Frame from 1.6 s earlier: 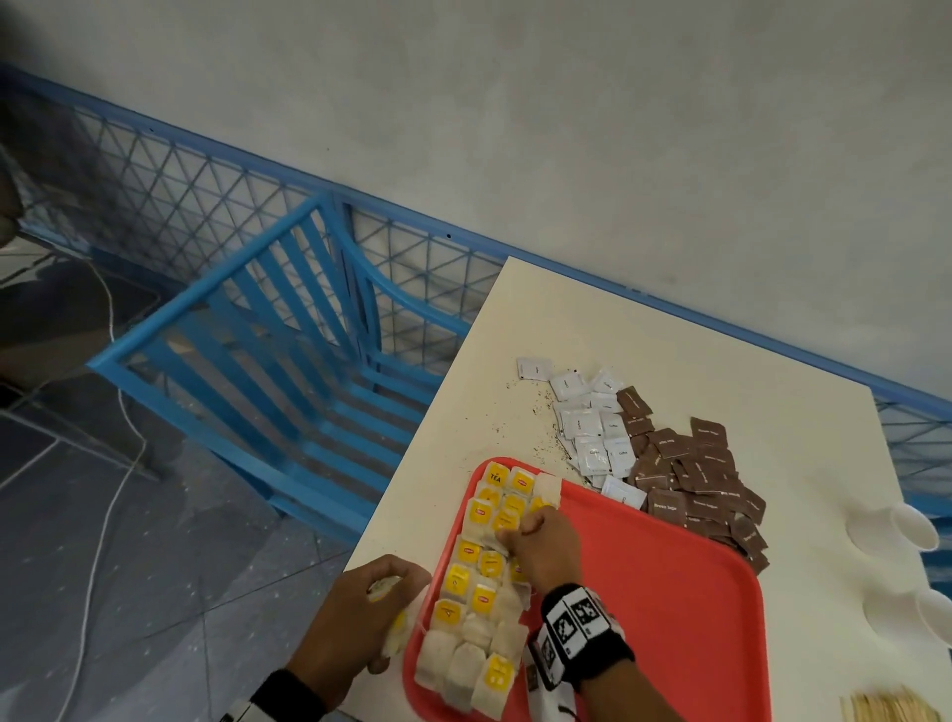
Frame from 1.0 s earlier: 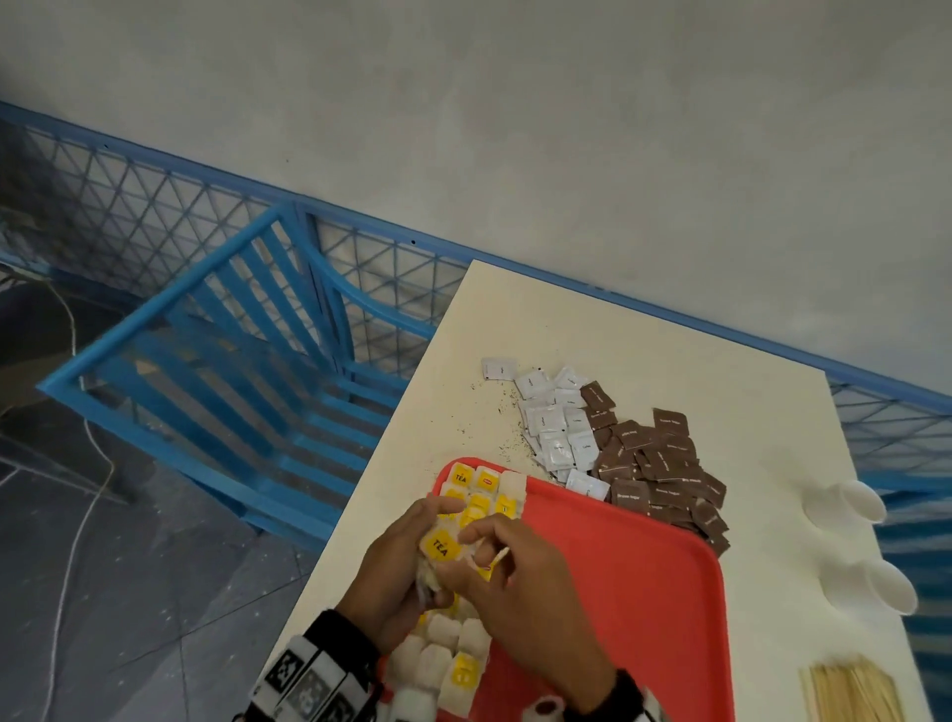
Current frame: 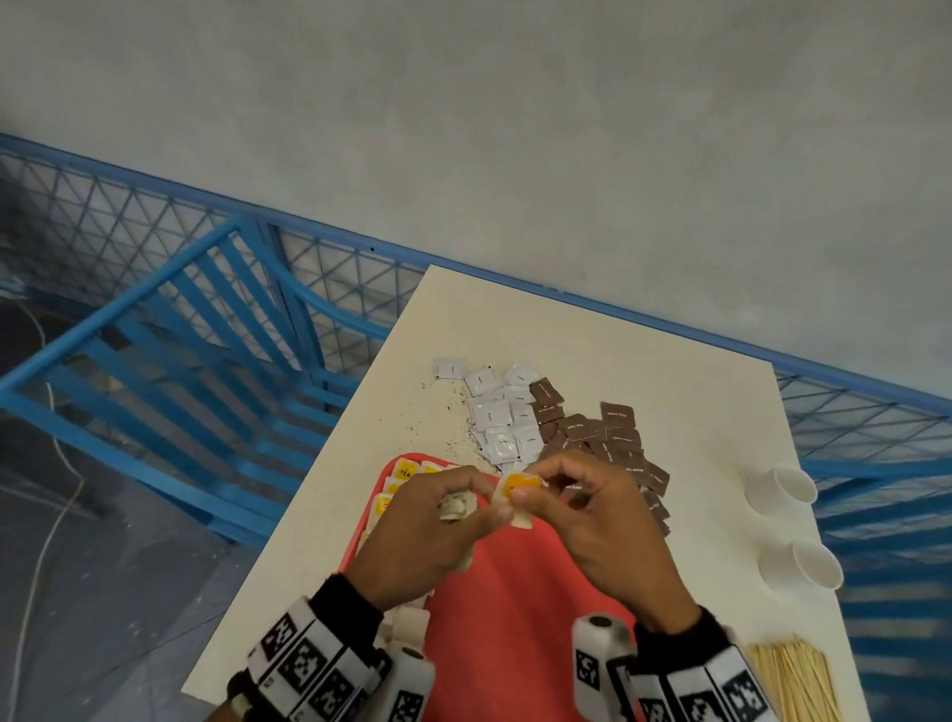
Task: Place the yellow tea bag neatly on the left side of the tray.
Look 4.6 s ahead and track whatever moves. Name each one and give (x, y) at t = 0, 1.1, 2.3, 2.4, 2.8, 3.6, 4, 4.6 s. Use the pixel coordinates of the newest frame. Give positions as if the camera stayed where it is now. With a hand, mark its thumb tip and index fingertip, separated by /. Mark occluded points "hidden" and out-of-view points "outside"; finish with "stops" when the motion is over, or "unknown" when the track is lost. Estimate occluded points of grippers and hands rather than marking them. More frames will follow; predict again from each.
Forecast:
bunch of tea bags: (455, 511) (393, 472) (348, 547) (365, 555) (420, 587) (394, 492) (362, 508) (320, 524)
yellow-tagged tea bag: (518, 491) (449, 453) hidden hidden hidden hidden hidden hidden
yellow-tagged tea bag: hidden hidden hidden hidden (434, 564) (454, 475) (433, 470) (378, 507)
left hand: (511, 506)/(506, 510) (446, 464)/(440, 479) (354, 477)/(387, 507) (390, 489)/(411, 508) (457, 525)/(470, 544) (451, 481)/(439, 501) (433, 515)/(426, 478) (362, 521)/(356, 532)
right hand: (514, 491)/(516, 491) (451, 470)/(455, 465) (396, 527)/(405, 517) (396, 568)/(373, 531) (449, 560)/(446, 560) (460, 511)/(467, 518) (444, 467)/(441, 474) (385, 502)/(382, 511)

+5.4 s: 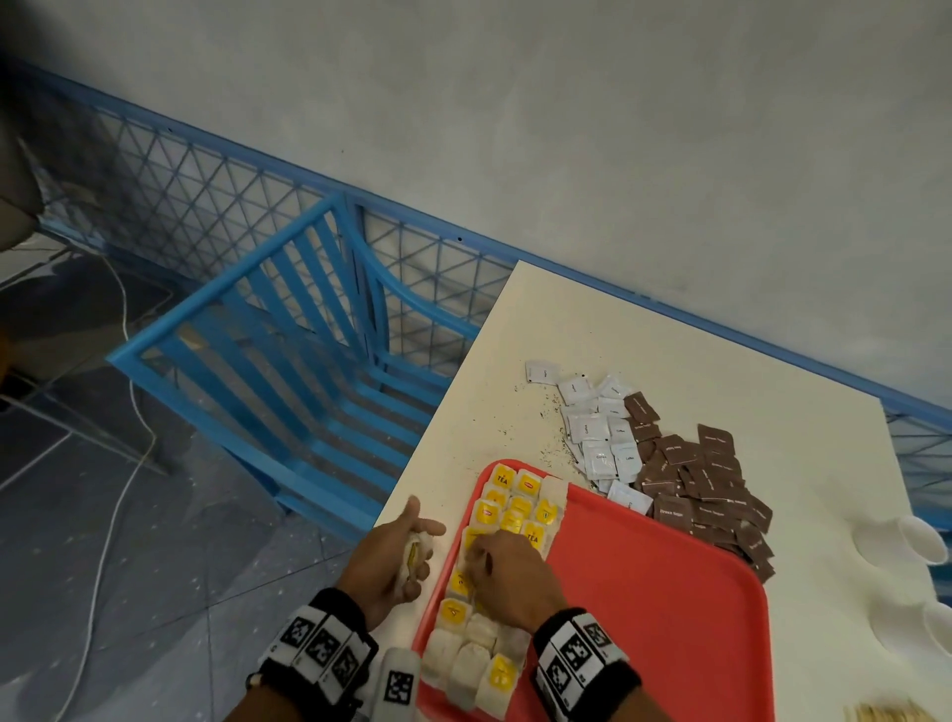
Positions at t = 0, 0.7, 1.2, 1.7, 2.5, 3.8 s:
bunch of tea bags: (412, 560) (541, 567) (614, 548) (624, 538) (641, 526) hidden
yellow-tagged tea bag: hidden (592, 567) (708, 575) (718, 569) (766, 578) (505, 554)
left hand: (415, 499)/(441, 534) (569, 526)/(574, 527) (668, 550)/(643, 570) (675, 522)/(663, 554) (698, 538)/(688, 547) (469, 563)/(479, 560)
right hand: (472, 559)/(468, 567) (596, 564)/(597, 575) (695, 567)/(682, 553) (667, 559)/(654, 544) (749, 589)/(724, 568) (501, 561)/(526, 562)

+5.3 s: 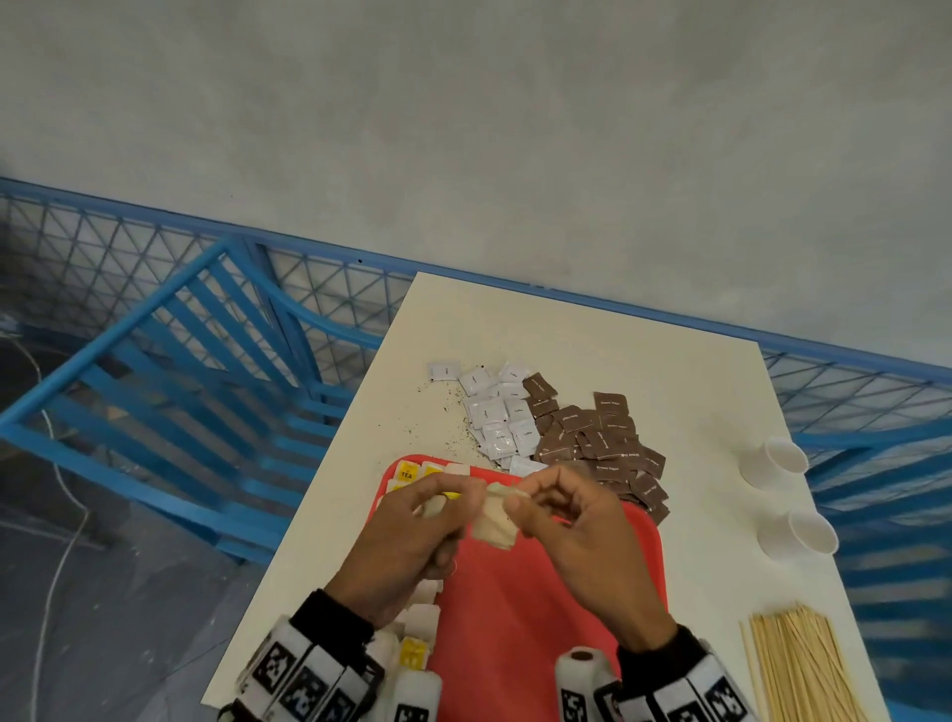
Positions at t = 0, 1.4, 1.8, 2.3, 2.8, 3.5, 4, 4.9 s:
bunch of tea bags: (433, 508) (330, 567) (401, 553) hidden hidden hidden hidden hidden
pale tea bag: (495, 517) (426, 559) hidden hidden hidden (421, 559) stops
yellow-tagged tea bag: hidden hidden hidden (479, 523) (497, 469) (434, 464) (400, 459) hidden
pale tea bag: hidden hidden hidden (427, 542) (431, 485) (361, 472) (335, 479) (345, 523)
left hand: (481, 495)/(486, 496) (345, 520)/(371, 523) (411, 523)/(440, 508) (449, 503)/(470, 502) (489, 473)/(487, 488) (417, 456)/(418, 464) (392, 470)/(398, 472) (362, 578)/(348, 587)
right hand: (508, 502)/(515, 503) (425, 535)/(452, 536) (442, 561)/(411, 543) (493, 508)/(485, 507) (498, 481)/(502, 475) (454, 471)/(456, 449) (409, 466)/(409, 465) (375, 561)/(371, 561)

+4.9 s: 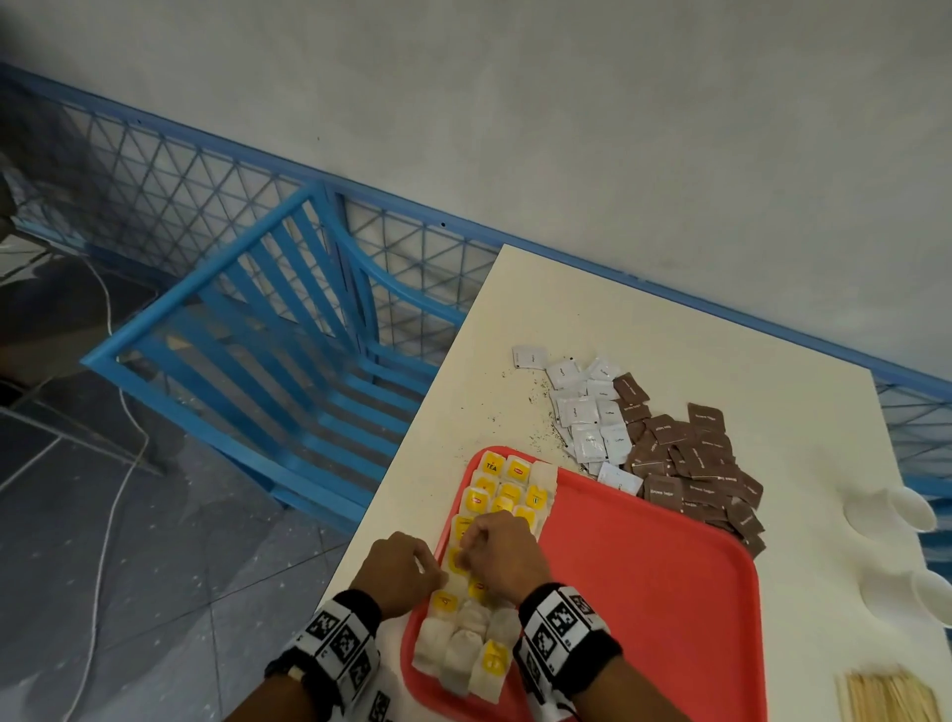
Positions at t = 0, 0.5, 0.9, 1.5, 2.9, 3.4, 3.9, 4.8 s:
pale tea bag: (465, 529) (455, 541) (564, 549) (639, 558) (622, 522) (609, 507) (579, 514) (517, 535)
left hand: (446, 569)/(435, 579) (469, 499)/(496, 514) (533, 474)/(571, 520) (652, 547)/(643, 551) (624, 501)/(620, 511) (611, 506)/(599, 502) (564, 496)/(568, 497) (502, 528)/(500, 538)
right hand: (464, 557)/(464, 558) (494, 551)/(484, 529) (567, 555)/(552, 551) (665, 564)/(659, 563) (663, 545)/(652, 511) (639, 503)/(637, 515) (606, 506)/(608, 506) (523, 515)/(526, 519)

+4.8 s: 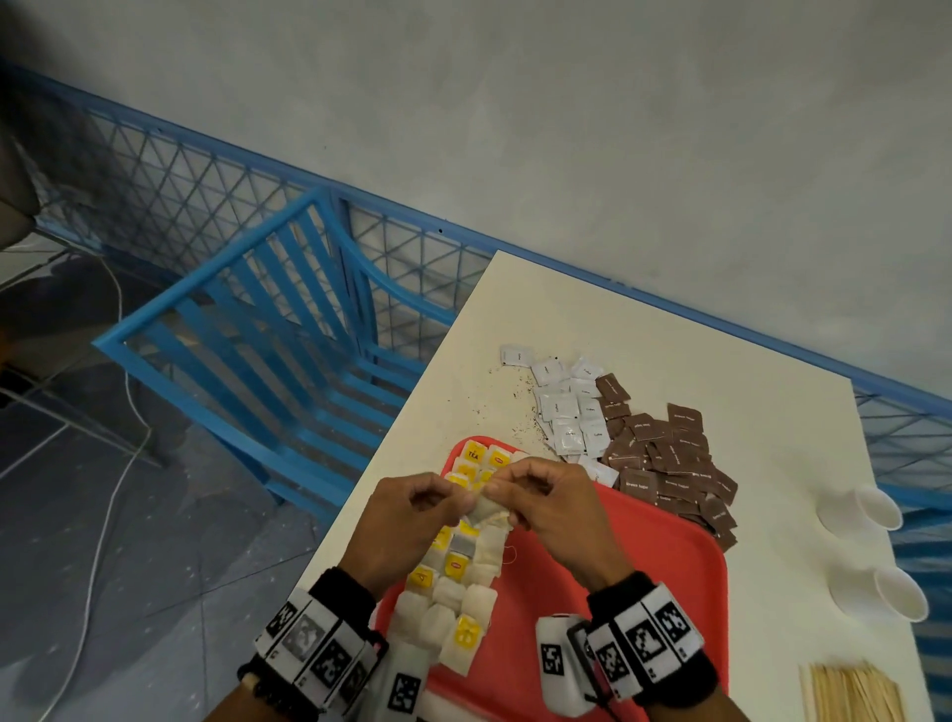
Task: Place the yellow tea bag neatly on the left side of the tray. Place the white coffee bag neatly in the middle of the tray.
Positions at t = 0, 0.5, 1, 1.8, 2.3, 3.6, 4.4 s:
pale tea bag: (485, 506) (465, 542) (448, 572) (465, 554) (465, 554) hidden hidden
bunch of white coffee sachets: hidden hidden hidden hidden (566, 430) (617, 474) (557, 540)
left hand: (471, 497)/(468, 507) (418, 551)/(410, 563) (440, 546)/(432, 558) (538, 427)/(513, 439) (578, 440)/(559, 392) (618, 451)/(642, 472) (555, 500)/(585, 520)
right hand: (489, 485)/(493, 489) (479, 544)/(459, 553) (464, 547)/(455, 563) (623, 465)/(616, 475) (615, 469)/(624, 467) (628, 474)/(636, 478) (572, 563)/(608, 568)

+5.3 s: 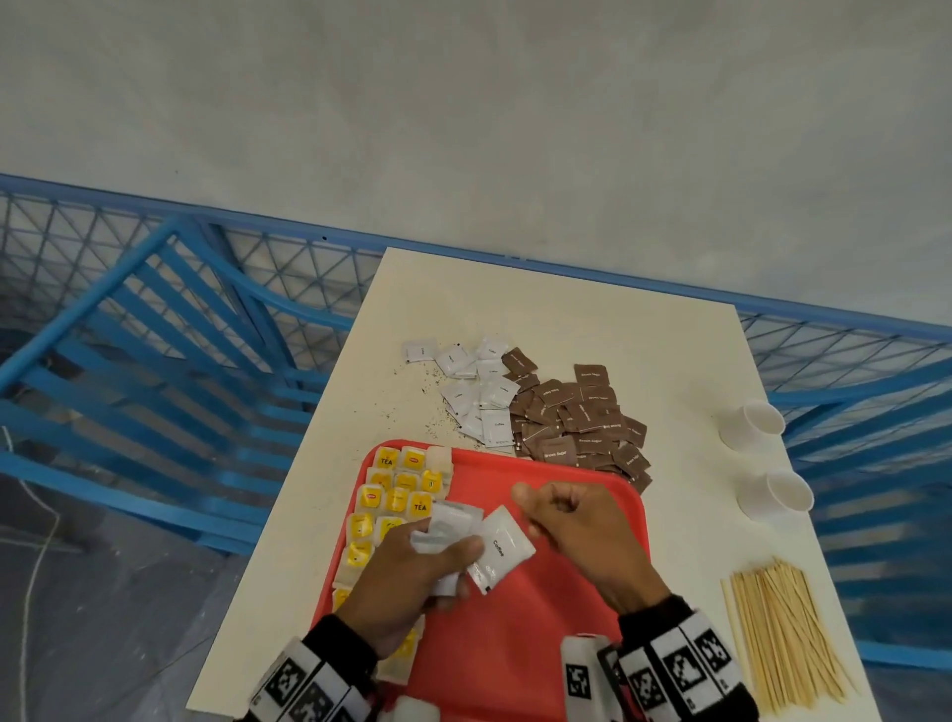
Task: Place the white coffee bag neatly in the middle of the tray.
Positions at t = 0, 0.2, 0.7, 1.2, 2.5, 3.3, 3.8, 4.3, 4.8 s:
bunch of white coffee sachets: (445, 542) (435, 551) (408, 563) (358, 589) (456, 548) (460, 525) hidden hidden hidden
white coffee sachet: (500, 548) (483, 545) (464, 526) (463, 487) (469, 475) stops
white coffee sachet: hidden hidden hidden hidden (504, 520) (513, 533) (513, 496) (502, 490) (497, 486)
left hand: (488, 542)/(481, 551) (472, 545)/(474, 548) (441, 551)/(443, 559) (390, 578)/(389, 586) (506, 534)/(486, 557) (509, 539)/(483, 556) (446, 502)/(468, 493) (455, 480)/(468, 481) (455, 480)/(467, 478)
right hand: (511, 494)/(522, 525) (491, 529)/(504, 553) (474, 531)/(480, 548) (474, 483)/(487, 499) (522, 505)/(524, 523) (518, 535)/(511, 538) (517, 496)/(530, 503) (496, 495)/(519, 486) (490, 490)/(513, 480)

